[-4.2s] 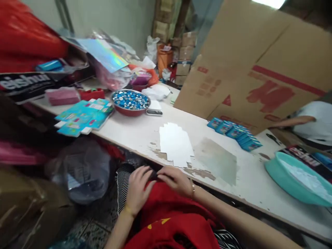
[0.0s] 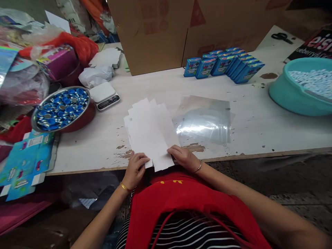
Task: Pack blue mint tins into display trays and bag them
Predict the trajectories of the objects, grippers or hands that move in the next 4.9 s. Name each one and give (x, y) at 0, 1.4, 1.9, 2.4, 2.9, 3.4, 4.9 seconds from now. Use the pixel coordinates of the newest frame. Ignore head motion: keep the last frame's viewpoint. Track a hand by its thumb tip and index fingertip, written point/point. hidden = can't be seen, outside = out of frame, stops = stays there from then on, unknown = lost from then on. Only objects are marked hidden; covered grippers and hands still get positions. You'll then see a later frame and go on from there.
blue and white cardboard display tray: (155, 137) (149, 131) (149, 130) (150, 131) (148, 129) (150, 129) (151, 152)
left hand: (145, 163)/(149, 161) (156, 152)/(156, 155) (154, 146)/(156, 141) unknown
right hand: (174, 153)/(167, 152) (172, 152)/(164, 147) (169, 154)/(159, 148) (162, 153)/(161, 154) (162, 152)/(162, 153) (165, 148)/(178, 126) (167, 139)/(166, 139)

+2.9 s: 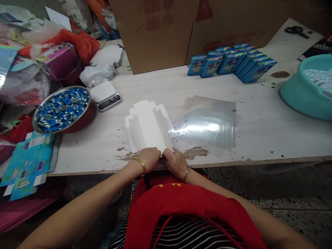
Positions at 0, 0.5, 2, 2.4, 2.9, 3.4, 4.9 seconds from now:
blue and white cardboard display tray: (149, 130) (151, 130) (151, 153) (152, 154) (157, 150) (158, 144) (159, 143)
left hand: (156, 158)/(158, 159) (157, 161)/(156, 161) (146, 139)/(147, 139) (147, 138)/(149, 140) (149, 147)/(155, 138) (153, 148)/(153, 145) (153, 155)/(154, 153)
right hand: (164, 155)/(163, 157) (166, 152)/(181, 130) (169, 142)/(167, 142) (169, 139)/(166, 140) (171, 135)/(167, 136) (166, 154)/(163, 140) (168, 153)/(166, 147)

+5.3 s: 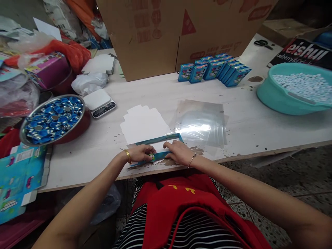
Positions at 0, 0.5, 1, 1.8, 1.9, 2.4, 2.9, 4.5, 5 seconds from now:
blue and white cardboard display tray: (155, 149) (157, 145) (161, 145) (161, 138) (161, 138) (160, 136) (156, 135) hidden (196, 98)
bunch of three blue mint tins: (192, 73) (192, 73) (192, 73) (192, 73) (192, 73) (192, 73) (192, 73) (192, 68) (193, 65)
left hand: (152, 159)/(156, 156) (163, 156)/(163, 152) (148, 165)/(152, 164) (163, 159)/(167, 150) (162, 159)/(165, 144) (168, 158)/(168, 156) (164, 156)/(164, 159) (193, 73)/(202, 48) (197, 67)/(192, 52)
right hand: (166, 156)/(165, 149) (169, 144)/(166, 144) (163, 169)/(168, 167) (178, 162)/(170, 158) (176, 158)/(169, 156) (171, 158)/(167, 155) (166, 157)/(167, 157) unknown

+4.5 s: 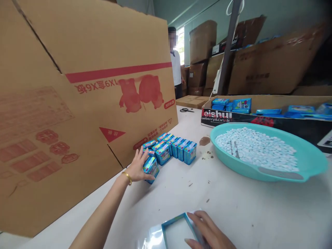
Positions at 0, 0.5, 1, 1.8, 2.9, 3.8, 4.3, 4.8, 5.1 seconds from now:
blue and white cardboard display tray: hidden (177, 228) (177, 228) outside outside (179, 239) (179, 239) outside outside
bunch of three blue mint tins: (149, 167) (149, 163) (148, 167) (156, 206) (176, 236) (171, 229) stops
bunch of three blue mint tins: (159, 150) (159, 150) (159, 150) (159, 150) (159, 150) (164, 147) (172, 187) outside outside
left hand: (153, 178)/(148, 149) (153, 170)/(141, 156) (151, 173)/(145, 154) (158, 219)/(140, 172) outside/(186, 217) (169, 156)/(156, 138) unknown

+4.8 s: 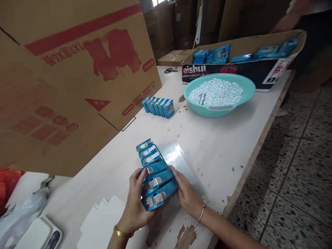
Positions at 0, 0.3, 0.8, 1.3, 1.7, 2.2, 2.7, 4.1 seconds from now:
blue and white cardboard display tray: (164, 174) (164, 174) (162, 170) (157, 185) outside outside stops
bunch of three blue mint tins: (148, 152) (148, 152) (148, 152) (146, 159) (107, 227) (104, 231) stops
bunch of three blue mint tins: (158, 185) (160, 185) (160, 177) (154, 192) outside outside stops
clear plastic bag: (174, 169) (174, 169) (174, 169) (174, 169) (174, 169) (171, 178) (176, 180) (177, 185)
left hand: (158, 201)/(145, 170) (159, 197)/(157, 167) (172, 192)/(163, 161) (130, 181)/(146, 167) outside/(105, 239) outside (170, 221)/(168, 214) (189, 217)/(192, 220)
right hand: (177, 184)/(170, 167) (178, 185)/(168, 170) (171, 199)/(168, 169) (158, 181)/(157, 161) outside/(122, 225) (158, 206)/(153, 194) (169, 209)/(162, 193) (201, 213)/(192, 198)

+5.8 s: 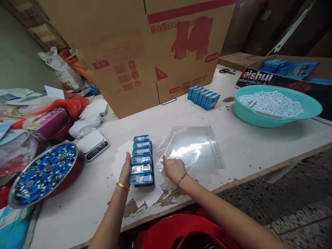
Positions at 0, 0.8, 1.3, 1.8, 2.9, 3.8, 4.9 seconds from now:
blue and white cardboard display tray: (144, 165) (145, 191) (146, 215) hidden (161, 193) stops
bunch of three blue mint tins: (142, 145) (146, 165) (150, 183) hidden (169, 171) stops
bunch of three blue mint tins: (141, 169) (139, 201) (136, 233) hidden (155, 204) stops
clear plastic bag: (182, 152) (184, 152) (180, 155) (179, 152) (177, 153) (178, 154) (173, 156)
right hand: (164, 163)/(163, 157) (171, 164)/(166, 163) (173, 177)/(168, 166) (172, 168)/(167, 161) (180, 160)/(174, 154) (186, 161)/(182, 162) (180, 164)/(178, 162)

